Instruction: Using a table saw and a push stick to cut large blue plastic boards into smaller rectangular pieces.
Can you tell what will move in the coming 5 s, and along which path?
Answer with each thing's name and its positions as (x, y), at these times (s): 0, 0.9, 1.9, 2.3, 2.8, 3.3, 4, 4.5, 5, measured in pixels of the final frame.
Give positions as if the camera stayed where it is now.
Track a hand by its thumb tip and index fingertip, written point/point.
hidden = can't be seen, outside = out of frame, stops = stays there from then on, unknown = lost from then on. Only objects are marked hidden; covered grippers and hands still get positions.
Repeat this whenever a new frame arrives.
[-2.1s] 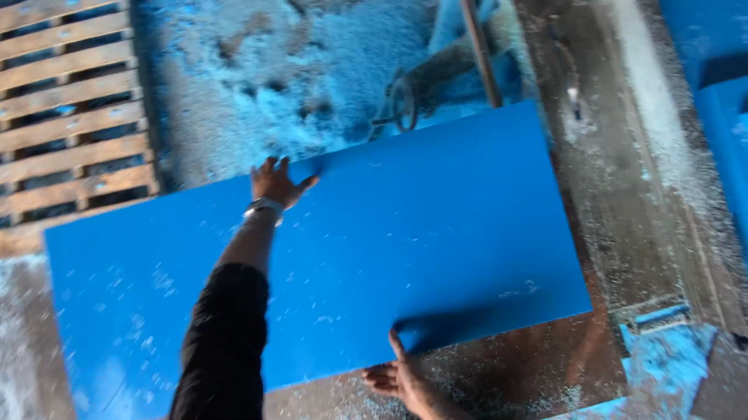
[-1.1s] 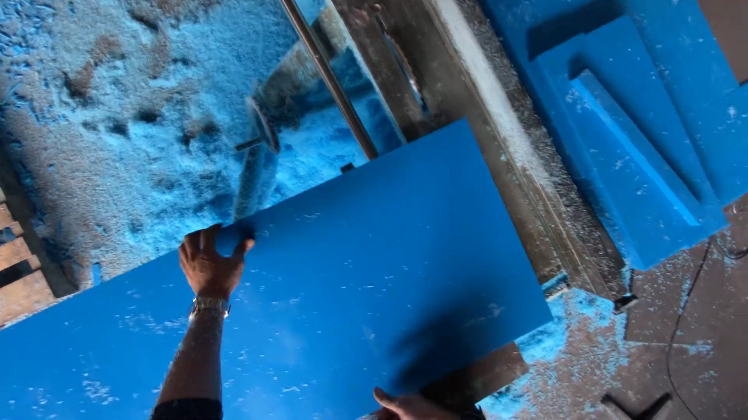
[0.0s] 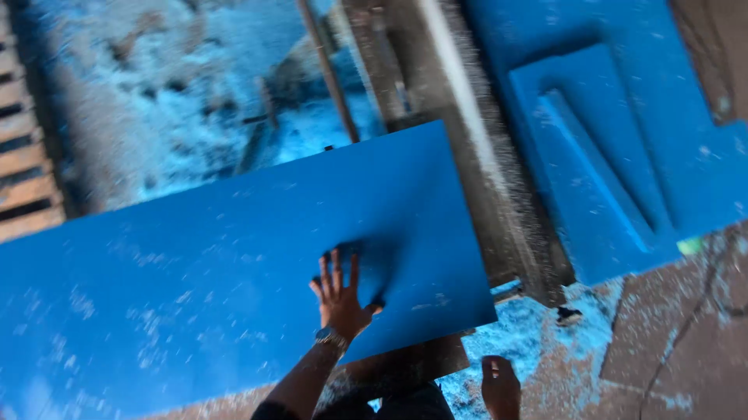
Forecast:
large blue plastic board: (228, 280) (261, 267) (271, 264) (276, 258) (286, 261) (314, 274) stops
left hand: (385, 304)/(353, 255) (73, 305)/(28, 314) (87, 306)/(63, 321) (94, 312)/(70, 330) (99, 312)/(67, 333) (382, 317)/(363, 293) (644, 315)/(630, 298) (707, 226)/(705, 191) (723, 190)/(718, 157)
right hand: (485, 361)/(485, 361) (293, 361)/(282, 386) (333, 347)/(343, 378) (331, 347)/(325, 381) (335, 354)/(328, 384) (452, 385)/(449, 391) (601, 396)/(585, 403) (706, 337)/(686, 341) (696, 209)/(678, 216)

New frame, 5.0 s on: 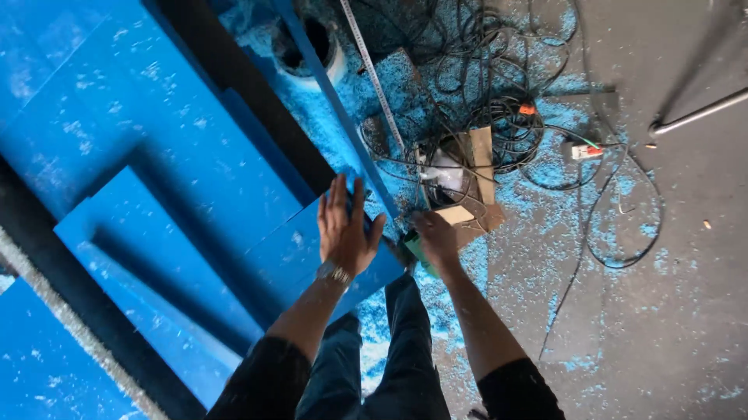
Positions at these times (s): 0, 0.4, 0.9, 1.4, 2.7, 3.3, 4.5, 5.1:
large blue plastic board: (47, 367) (47, 367) (47, 367) (47, 367) (47, 367) outside outside outside
narrow blue push stick: (161, 306) (161, 306) (161, 306) (161, 306) (114, 330) outside (279, 419) (303, 385)
rusty metal sliding saw table: (158, 414) (158, 414) (158, 414) (158, 414) (158, 414) (158, 414) outside outside
left hand: (383, 216)/(360, 181) (377, 214)/(349, 178) (384, 206)/(356, 173) (311, 363)/(291, 337) outside/(49, 409) (118, 408)/(43, 380) (129, 400)/(52, 374) (123, 394)/(45, 370)
right hand: (412, 218)/(415, 221) (375, 168)/(371, 172) (376, 169)/(374, 176) (332, 292)/(337, 277) (186, 364)/(196, 357) outside outside outside

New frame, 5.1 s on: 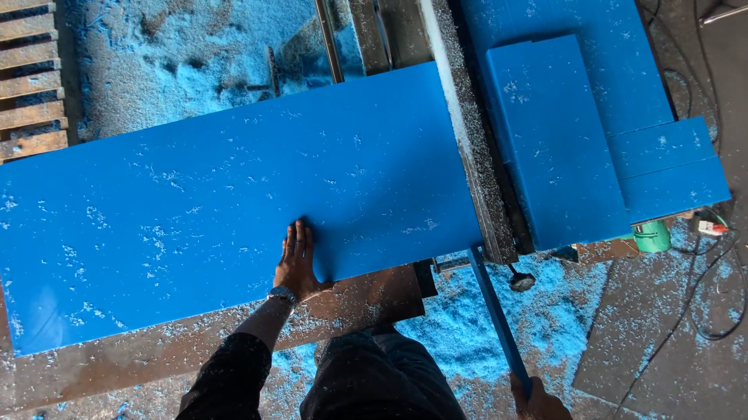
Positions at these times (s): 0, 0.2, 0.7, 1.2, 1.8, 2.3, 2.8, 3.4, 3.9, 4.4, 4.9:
large blue plastic board: (240, 208) (238, 209) (239, 199) (241, 194) (255, 181) (252, 171) (248, 149) (240, 128) (225, 96) (213, 82) (201, 56)
narrow blue push stick: (499, 321) (499, 321) (497, 316) (495, 306) (494, 294) (493, 284) (486, 257) (478, 229) (466, 202) (446, 160) (441, 92)
small rectangular blue plastic piece: hidden hidden hidden hidden hidden hidden hidden hidden hidden (383, 28) outside
rusty metal sliding saw table: (193, 350) (193, 353) (191, 338) (187, 333) (177, 333) (169, 327) (165, 304) (154, 295) (152, 269) (144, 257) (154, 238)
left hand: (335, 281)/(308, 229) (334, 281)/(306, 229) (334, 275)/(305, 223) (331, 270)/(304, 217) (328, 263)/(301, 208) (328, 258)/(299, 201) (321, 235)/(290, 179) (318, 214)/(284, 160) (311, 190)/(278, 136) (299, 168)/(268, 115) (295, 150)/(269, 98)
right hand: (511, 386)/(523, 387) (513, 383)/(526, 387) (510, 375)/(525, 388) (510, 367)/(524, 383) (506, 357)/(520, 374) (507, 348)/(522, 363) (501, 318)/(516, 332) (496, 285)/(513, 299) (483, 260)/(500, 275) (464, 214)/(480, 229) (461, 145)/(479, 162)

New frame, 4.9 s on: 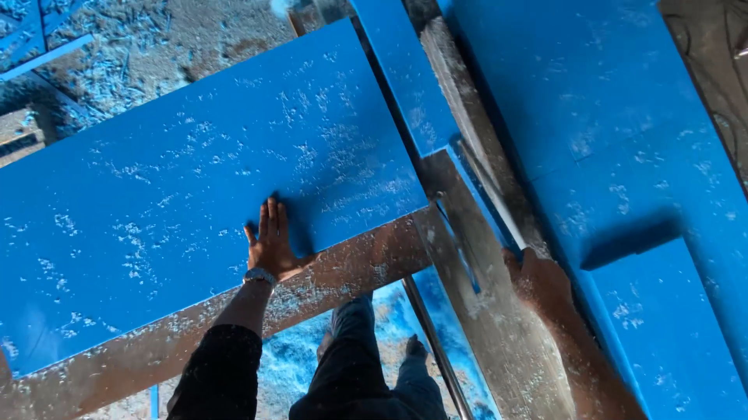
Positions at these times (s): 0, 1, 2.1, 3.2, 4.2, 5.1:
large blue plastic board: (205, 198) (175, 166) (175, 183) (169, 207) (196, 281) (227, 306)
narrow blue push stick: (484, 204) (312, 175) stops
small rectangular blue plastic piece: (403, 70) (390, 31) (231, 176) (228, 201) (228, 201) (266, 309)
rusty metal sliding saw table: (164, 350) (205, 334) (205, 334) (215, 349) (214, 414) outside
left hand: (317, 261)/(281, 207) (311, 228)/(260, 181) (221, 265)/(200, 254) (194, 285)/(142, 248) (210, 359)/(155, 321) (234, 395)/(181, 362)
right hand: (508, 259)/(526, 273) (368, 125)/(385, 110) (209, 194)/(232, 149) (312, 247)/(330, 263) (326, 326)/(343, 340) (273, 399)/(311, 343)

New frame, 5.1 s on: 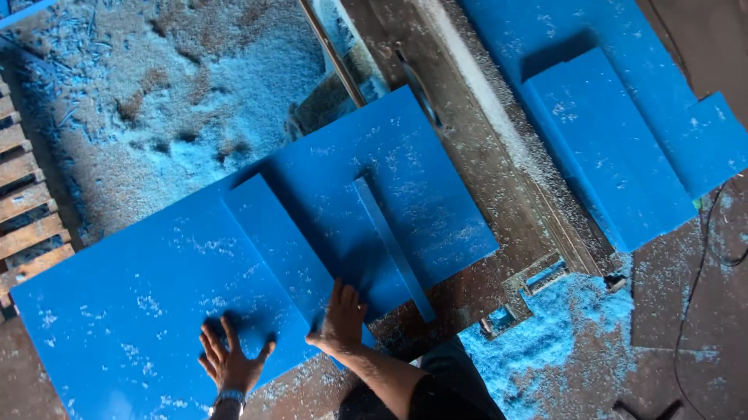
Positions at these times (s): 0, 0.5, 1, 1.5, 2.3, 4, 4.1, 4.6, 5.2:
large blue plastic board: (257, 262) (262, 268) (268, 278) (268, 278) (268, 278) (254, 279) (274, 276) (289, 285) (283, 290)
small rectangular blue plastic piece: (292, 262) (415, 291) (648, 166) (613, 139) (654, 121) stops
rusty metal sliding saw table: (298, 394) (344, 372) (238, 413) stops
left hand: (274, 345)/(221, 321) (281, 346)/(232, 329) (332, 325)/(310, 320) (417, 309)/(395, 296) (439, 308)/(409, 287) (102, 348)/(68, 360) (118, 349)/(86, 366) (95, 374)/(87, 383) (110, 359)/(115, 349)
right hand: (311, 337)/(338, 283) (483, 376)/(467, 316) (649, 226)/(670, 204) (626, 201)/(658, 154) (636, 182)/(655, 163) (503, 299)/(505, 321) (528, 298)/(524, 317) (395, 347)/(396, 376) (394, 341)/(385, 376)

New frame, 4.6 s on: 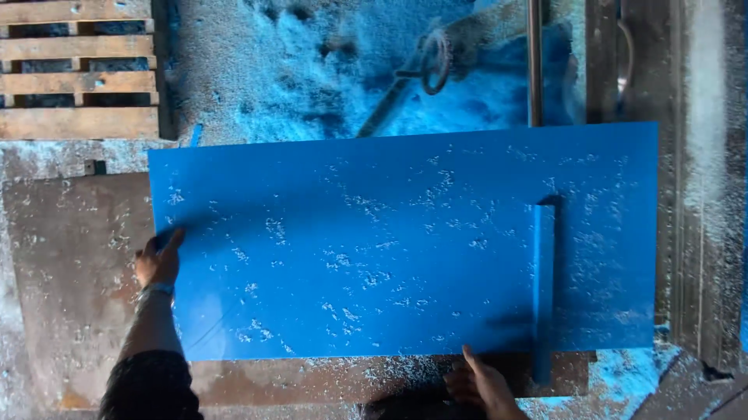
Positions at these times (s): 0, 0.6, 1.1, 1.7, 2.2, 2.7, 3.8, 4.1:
large blue plastic board: (403, 245) (390, 244) (392, 236) (406, 236) (441, 258) (433, 248) (430, 238) (426, 237)
narrow blue push stick: (542, 292) (542, 292) (542, 292) (542, 292) (581, 303) outside outside outside
rusty metal sliding saw table: (298, 383) (298, 383) (298, 383) (298, 383) (298, 383) (313, 349) (310, 342) (309, 338)
left hand: (180, 234)/(167, 237) (192, 224)/(197, 216) (199, 206)/(189, 212) (222, 216)/(175, 215) (493, 351)/(495, 302) (480, 318)/(479, 277) (480, 317)/(472, 273) (480, 315)/(472, 270)
right hand: (470, 347)/(454, 370) (473, 342)/(448, 368) (480, 334)/(457, 358) (479, 333)/(468, 366) (539, 347)/(563, 338) outside outside outside

